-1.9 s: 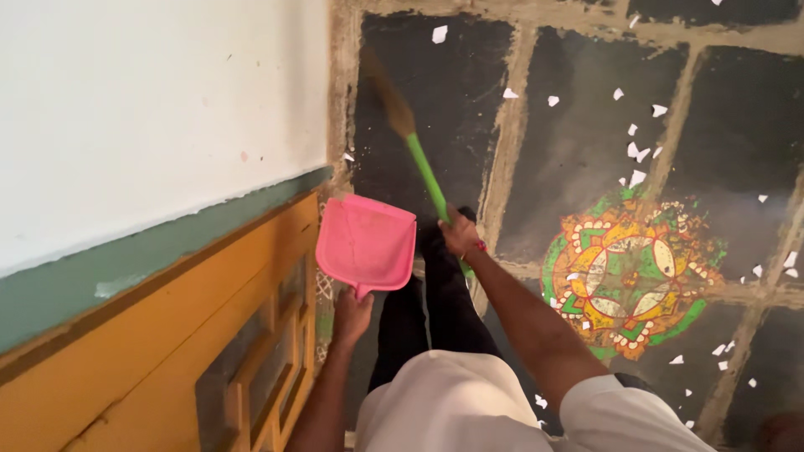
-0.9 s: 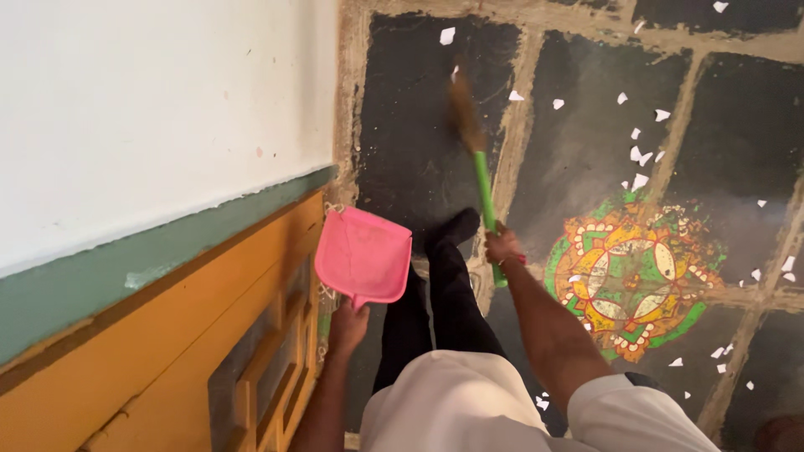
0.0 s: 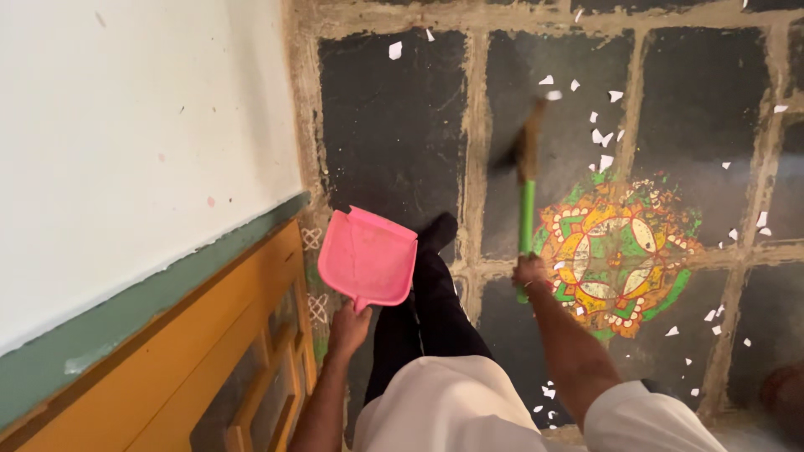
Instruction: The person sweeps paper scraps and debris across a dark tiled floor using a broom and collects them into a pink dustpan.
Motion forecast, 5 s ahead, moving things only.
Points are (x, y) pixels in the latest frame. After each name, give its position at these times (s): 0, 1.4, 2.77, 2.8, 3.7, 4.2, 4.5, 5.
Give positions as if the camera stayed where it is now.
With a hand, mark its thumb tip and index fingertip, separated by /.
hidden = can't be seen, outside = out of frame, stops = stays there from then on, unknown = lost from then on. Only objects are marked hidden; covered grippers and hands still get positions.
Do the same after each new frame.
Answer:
pink dustpan: (368, 257) (352, 258) (348, 338) (348, 339) (351, 388) (359, 366) (357, 368) (369, 351)
green-handled broom: (528, 201) (401, 181) (436, 187) (436, 189) (386, 305) (368, 295) (386, 294) (419, 247)
white paper scrap: (546, 80) (588, 69) stops
white paper scrap: (554, 95) (597, 67) stops
left hand: (368, 307)/(358, 305) (361, 299)/(348, 292) (367, 377)/(360, 373) (368, 379)/(360, 376) (370, 425)/(361, 419) (376, 406)/(368, 403) (378, 406)/(366, 403) (387, 391)/(379, 388)
right hand: (517, 248)/(516, 250) (458, 233)/(461, 219) (475, 246)/(478, 228) (476, 249)/(479, 233) (448, 343)/(446, 323) (442, 345)/(439, 322) (438, 335)/(435, 313) (464, 309)/(465, 287)

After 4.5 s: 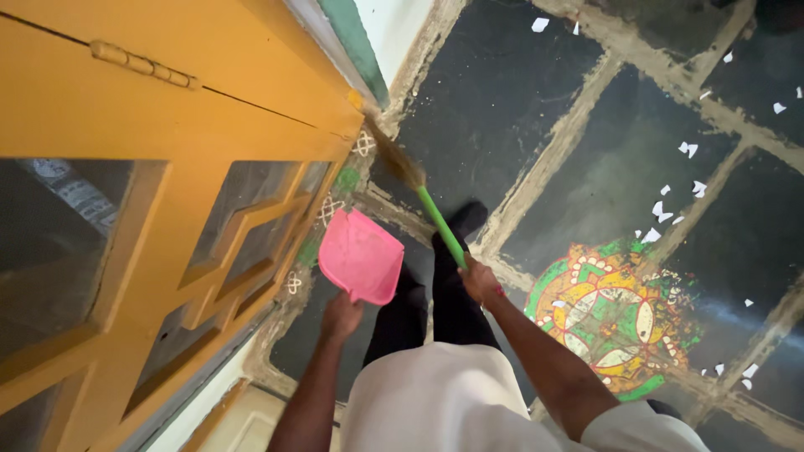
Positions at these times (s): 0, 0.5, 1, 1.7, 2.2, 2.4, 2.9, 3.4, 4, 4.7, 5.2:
pink dustpan: (361, 256) (382, 246) (419, 204) (462, 146) (466, 117) (469, 102) (480, 73) (480, 77) (472, 75) (445, 82) (457, 51)
green-handled broom: (428, 203) (485, 178) (578, 165) (582, 136) (598, 129) (599, 98) (621, 89) (615, 84) (635, 114) outside outside
small white paper scrap: (575, 28) (575, 28) (575, 28) (575, 28) (575, 28) (575, 28) (623, 60) hidden hidden hidden hidden
white paper scrap: (540, 24) (540, 24) (540, 24) (540, 24) (540, 24) (540, 24) (540, 24) (540, 24) (661, 68) hidden hidden
left hand: (361, 299)/(349, 293) (379, 289)/(370, 285) (406, 252)/(397, 246) (452, 191)/(439, 186) (450, 158)/(440, 152) (452, 141)/(442, 139) (455, 111)/(446, 111) (460, 113)/(451, 112) (454, 110)/(446, 109) (438, 119)/(426, 115) (442, 88)/(436, 92)
right hand: (455, 265)/(462, 247) (493, 254)/(503, 238) (550, 237)/(559, 228) (562, 219)/(572, 212) (580, 182)/(585, 178) (579, 170)/(586, 163) (597, 141)/(601, 141) (584, 142)/(592, 141) (609, 150)/(608, 152) (526, 60)/(527, 58) (542, 53)/(552, 42)

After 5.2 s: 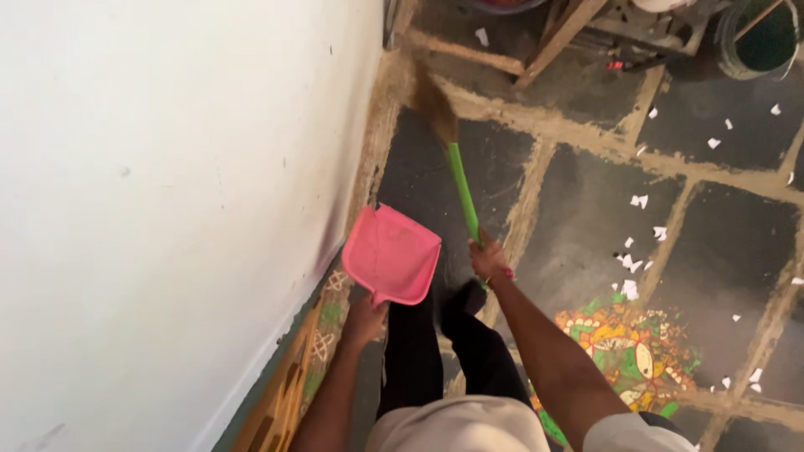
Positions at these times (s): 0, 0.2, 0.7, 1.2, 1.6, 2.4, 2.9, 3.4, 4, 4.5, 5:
pink dustpan: (391, 255) (386, 252) (426, 247) (414, 219) (413, 203) (412, 197) (414, 187) (414, 188) (410, 186) (409, 194) (406, 201)
green-handled broom: (457, 169) (459, 164) (477, 173) (462, 143) (472, 145) (489, 142) (470, 128) (479, 120) (452, 163) (474, 181) (449, 175)
left hand: (386, 303)/(382, 298) (387, 296)/(381, 289) (438, 291)/(433, 291) (424, 259)/(423, 265) (425, 239)/(425, 242) (426, 236)/(426, 239) (428, 229)/(428, 230) (430, 226)/(429, 228) (429, 227)/(428, 226) (428, 235)/(428, 236) (426, 243)/(426, 244)
right hand: (468, 238)/(475, 220) (474, 229)/(477, 218) (499, 240)/(501, 224) (474, 214)/(479, 202) (471, 205)/(477, 191) (472, 195)/(474, 186) (457, 190)/(461, 182) (468, 175)/(472, 169) (452, 231)/(461, 220) (456, 259)/(464, 247) (446, 231)/(452, 220)

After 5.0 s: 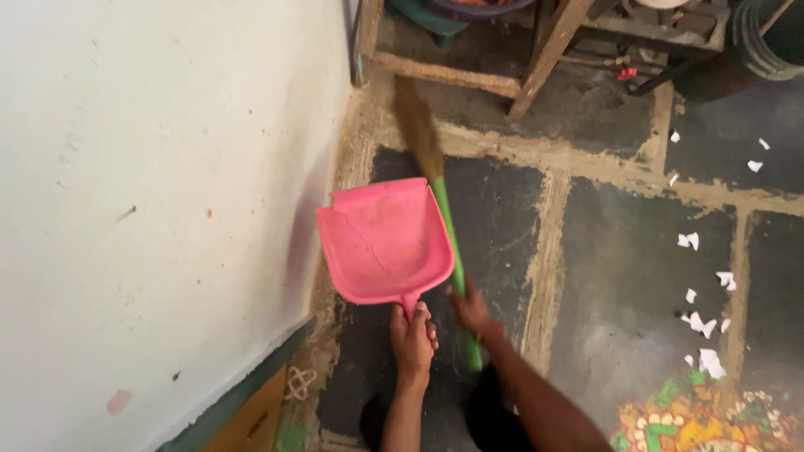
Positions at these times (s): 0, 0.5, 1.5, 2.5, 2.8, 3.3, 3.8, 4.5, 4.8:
pink dustpan: (384, 241) (397, 230) (375, 224) (369, 218) (370, 220) (378, 218) (390, 218) (368, 206) (378, 209)
green-handled broom: (445, 213) (448, 184) (440, 178) (420, 275) (457, 238) (490, 239) (490, 163) (461, 377) (432, 275)
left hand: (421, 304)/(421, 306) (429, 294)/(428, 294) (414, 285)/(412, 286) (410, 285)/(411, 286) (413, 286)/(414, 290) (419, 283)/(418, 286) (426, 282)/(424, 283) (418, 274)/(418, 276) (422, 274)/(422, 277)
right hand: (449, 290)/(455, 276) (456, 256)/(464, 240) (455, 236)/(462, 223) (428, 306)/(426, 290) (452, 313)/(448, 299) (467, 329)/(471, 313) (473, 227)/(473, 219) (424, 317)/(423, 305) (440, 294)/(440, 280)

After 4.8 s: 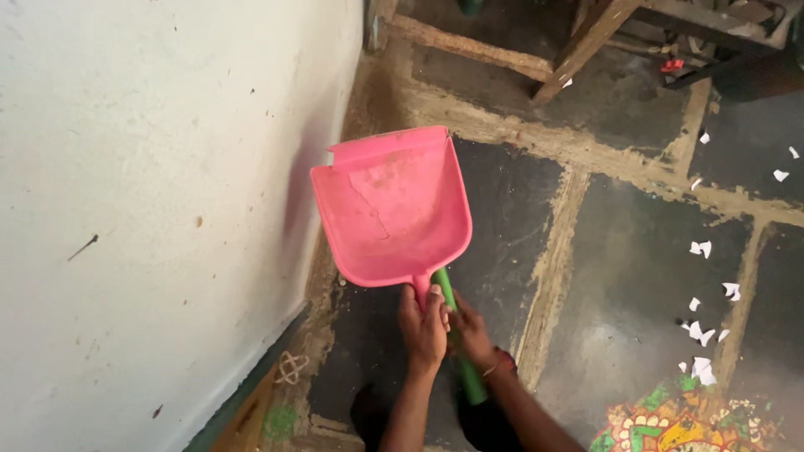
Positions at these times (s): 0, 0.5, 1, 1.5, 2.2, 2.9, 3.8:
pink dustpan: (392, 208) (387, 211) (410, 213) (413, 210) (378, 338) (381, 385) (570, 376)
green-handled broom: (442, 279) (460, 207) (507, 127) (493, 145) (495, 277) (531, 376) (731, 407)
left hand: (436, 286)/(436, 288) (433, 290)/(432, 292) (445, 290)/(443, 294) (450, 291)/(449, 294) (410, 429)/(405, 435) outside outside
right hand: (450, 302)/(450, 284) (464, 281)/(467, 262) (496, 174)/(495, 168) (452, 221)/(460, 209) (503, 367)/(513, 344) outside/(558, 436) outside

